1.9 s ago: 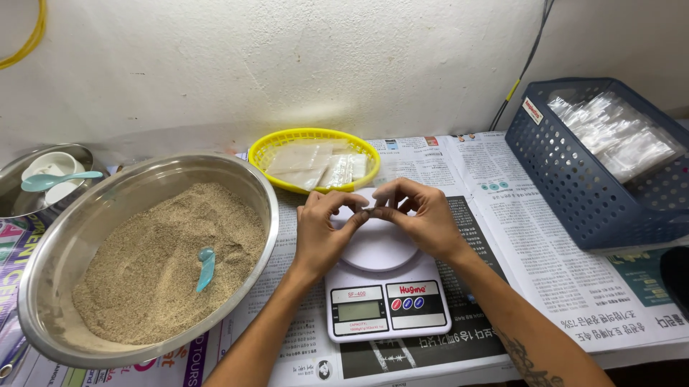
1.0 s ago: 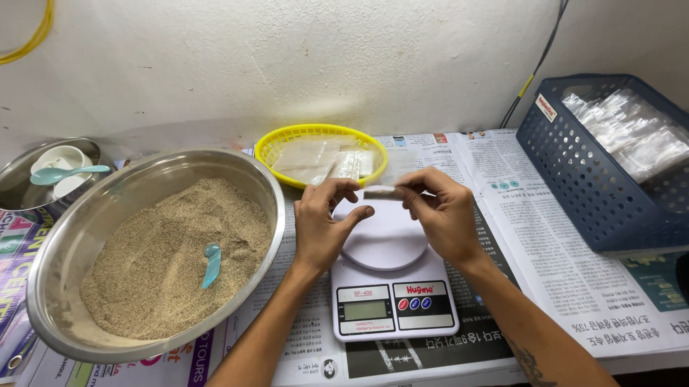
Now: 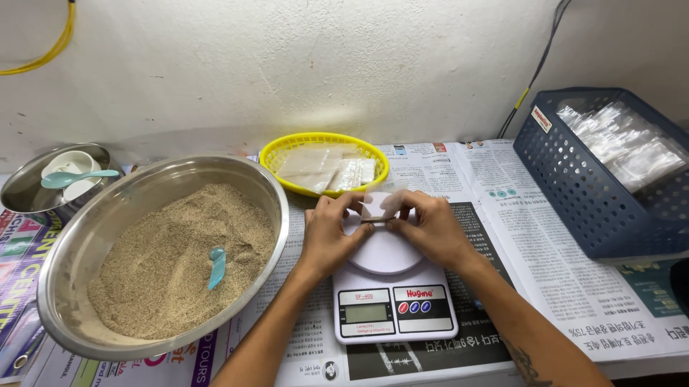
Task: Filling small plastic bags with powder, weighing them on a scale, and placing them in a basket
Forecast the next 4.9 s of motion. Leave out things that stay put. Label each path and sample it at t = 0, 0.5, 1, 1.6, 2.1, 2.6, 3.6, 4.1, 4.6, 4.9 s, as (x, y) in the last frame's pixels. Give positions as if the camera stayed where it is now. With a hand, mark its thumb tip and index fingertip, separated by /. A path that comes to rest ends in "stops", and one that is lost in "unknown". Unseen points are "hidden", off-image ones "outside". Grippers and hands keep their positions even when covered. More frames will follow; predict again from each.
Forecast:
small clear plastic bag of powder: (380, 207) (376, 203) (374, 203) (377, 201) (376, 202) (377, 202) (380, 205) (388, 201) (665, 102) (639, 133)
left hand: (372, 229)/(366, 202) (375, 216)/(373, 217) (379, 216)/(374, 209) (375, 213)/(369, 209) (376, 213)/(368, 211) (378, 214)/(366, 214) (376, 219)/(367, 209) (371, 219)/(371, 205) (557, 183)/(532, 195) (616, 161)/(619, 154)
right hand: (383, 223)/(385, 214) (383, 209)/(380, 213) (382, 209)/(383, 211) (382, 217)/(385, 195) (383, 203)/(381, 208) (379, 210)/(383, 199) (382, 205)/(384, 200) (393, 201)/(394, 202) (666, 100)/(669, 105) (637, 140)/(641, 141)

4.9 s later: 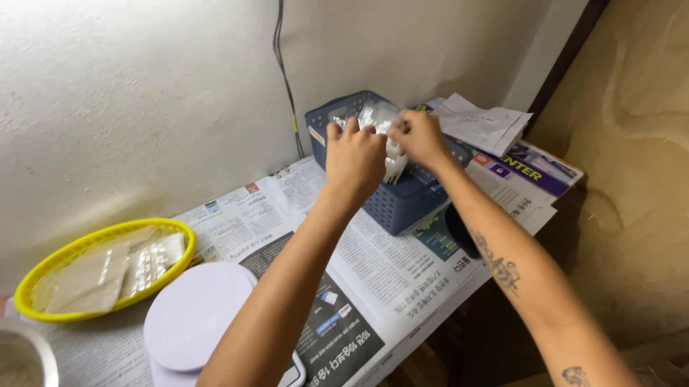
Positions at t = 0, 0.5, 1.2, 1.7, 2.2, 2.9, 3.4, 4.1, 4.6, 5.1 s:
small clear plastic bag: hidden hidden hidden hidden hidden (94, 282) (103, 270) (140, 309) (145, 309) (149, 307)
left hand: (379, 153)/(378, 148) (383, 165)/(377, 161) (357, 130)/(364, 124) (207, 259)/(186, 281) (150, 329)/(143, 358) (146, 338)/(148, 358) (128, 295)/(132, 293) (152, 286)/(140, 301) (132, 297)/(144, 304) (154, 299)/(145, 294)
right hand: (389, 130)/(392, 130) (394, 155)/(391, 152) (405, 128)/(407, 120) (391, 116)/(387, 113) (161, 252)/(157, 248) (106, 277)/(108, 276) (134, 264)/(138, 225) (151, 296)/(153, 294) (146, 292)/(149, 264) (147, 288)/(152, 288)

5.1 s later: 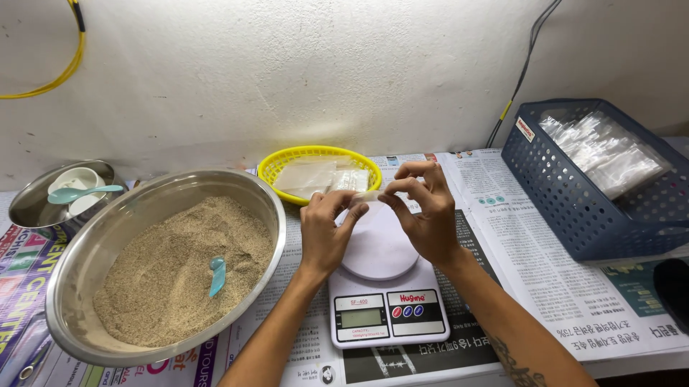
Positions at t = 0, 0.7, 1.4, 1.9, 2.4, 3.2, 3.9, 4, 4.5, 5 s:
small clear plastic bag: (368, 207) (372, 211) (372, 215) (370, 211) (367, 219) (364, 213) (254, 237) (189, 218) (95, 222) (75, 221)
teal plastic measuring spoon: (217, 276) (217, 276) (217, 276) (217, 276) (217, 276) (217, 276) (217, 276) (217, 276) (216, 231) (214, 198)
left hand: (369, 204)/(360, 199) (371, 207)/(364, 209) (374, 207)/(369, 212) (374, 208)/(360, 212) (379, 212)/(366, 209) (372, 223)/(360, 209) (284, 235)/(260, 221) (220, 223)/(197, 212) (107, 223)/(104, 227) (100, 223)/(92, 227)
right hand: (379, 192)/(385, 193) (378, 194)/(384, 182) (384, 191)/(397, 178) (376, 197)/(379, 185) (367, 212)/(373, 212) (402, 189)/(381, 203) (364, 196)/(362, 192) (333, 219)/(325, 213) (187, 272)/(193, 271) (209, 192)/(206, 192)

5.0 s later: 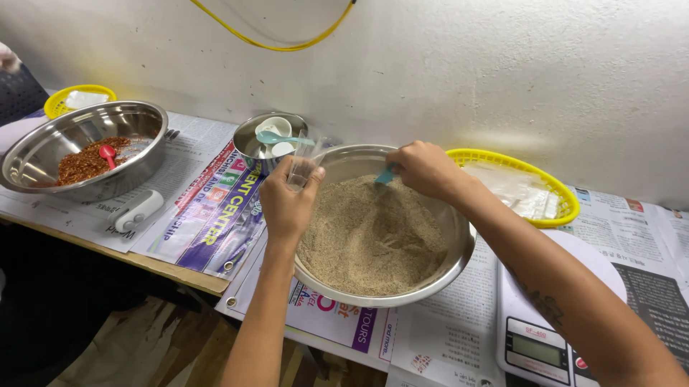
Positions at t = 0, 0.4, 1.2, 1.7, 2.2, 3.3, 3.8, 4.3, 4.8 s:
small clear plastic bag: (307, 162) (310, 164) (335, 171) (346, 177) (340, 173) stops
teal plastic measuring spoon: (385, 175) (388, 230) (372, 189) (422, 232) hidden (357, 217) (402, 172) (365, 222) (402, 185)
left hand: (322, 170)/(315, 171) (323, 170)/(319, 171) (342, 186)/(335, 182) (351, 191)/(344, 189) (343, 188)/(333, 184) (341, 190)/(334, 188) (341, 195)/(333, 192) (335, 186)/(327, 184) (336, 192)/(330, 188)
right hand: (394, 169)/(389, 169) (404, 220)/(387, 228) (391, 172)/(380, 184) (443, 231)/(435, 237) (374, 216)/(363, 216) (370, 206)/(360, 217) (421, 165)/(414, 167) (373, 211)/(358, 216) (411, 174)/(404, 172)

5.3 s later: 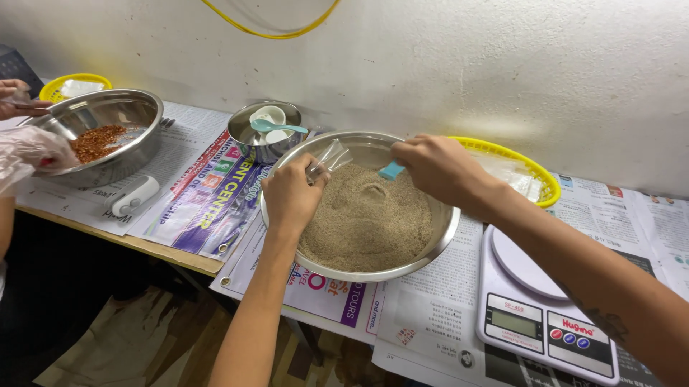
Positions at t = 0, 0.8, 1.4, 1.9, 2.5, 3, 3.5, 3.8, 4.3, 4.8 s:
small clear plastic bag: (328, 160) (332, 166) (336, 167) (355, 181) (330, 168) (324, 174) (426, 174) (534, 198) (548, 211) (547, 225)
teal plastic measuring spoon: (392, 170) (403, 178) (428, 159) (404, 167) (414, 139) (402, 203) (432, 226) stops
left hand: (326, 177)/(320, 173) (331, 183)/(327, 179) (336, 185)/(332, 181) (368, 215)/(361, 205) (349, 185)/(343, 182) (316, 150)/(344, 162) (440, 160)/(452, 157) (561, 183)/(567, 166) (528, 217)/(530, 212) (535, 231)/(531, 220)
right hand: (403, 159)/(393, 159) (420, 160)/(416, 160) (458, 158)/(448, 160) (436, 154)/(427, 153) (443, 133)/(434, 124) (420, 191)/(420, 190) (457, 205)/(450, 188) (541, 209)/(544, 203) (556, 221)/(556, 217) (561, 237)/(560, 225)

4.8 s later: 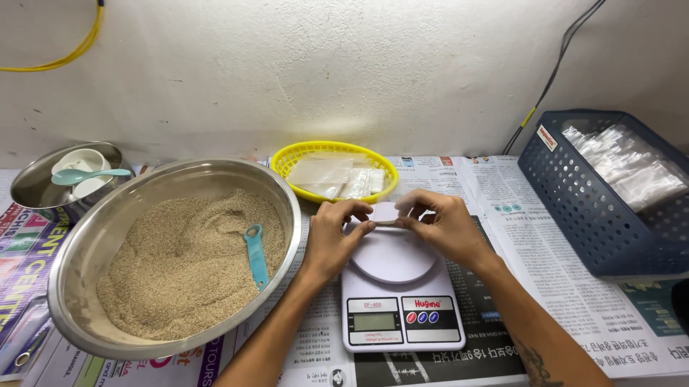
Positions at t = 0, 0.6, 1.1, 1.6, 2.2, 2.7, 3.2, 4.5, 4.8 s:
left hand: (376, 221)/(371, 211) (378, 223)/(372, 211) (377, 228)/(372, 214) (372, 229)/(370, 217) (374, 230)/(372, 212) (378, 232)/(375, 215) (384, 237)/(376, 216) (379, 232)/(369, 217) (379, 231)/(372, 216)
right hand: (398, 220)/(394, 210) (395, 227)/(395, 218) (388, 232)/(391, 221) (391, 225)/(391, 216) (388, 231)/(390, 218) (388, 230)/(389, 223) (387, 218)/(385, 216) (384, 232)/(390, 221) (387, 232)/(390, 222)

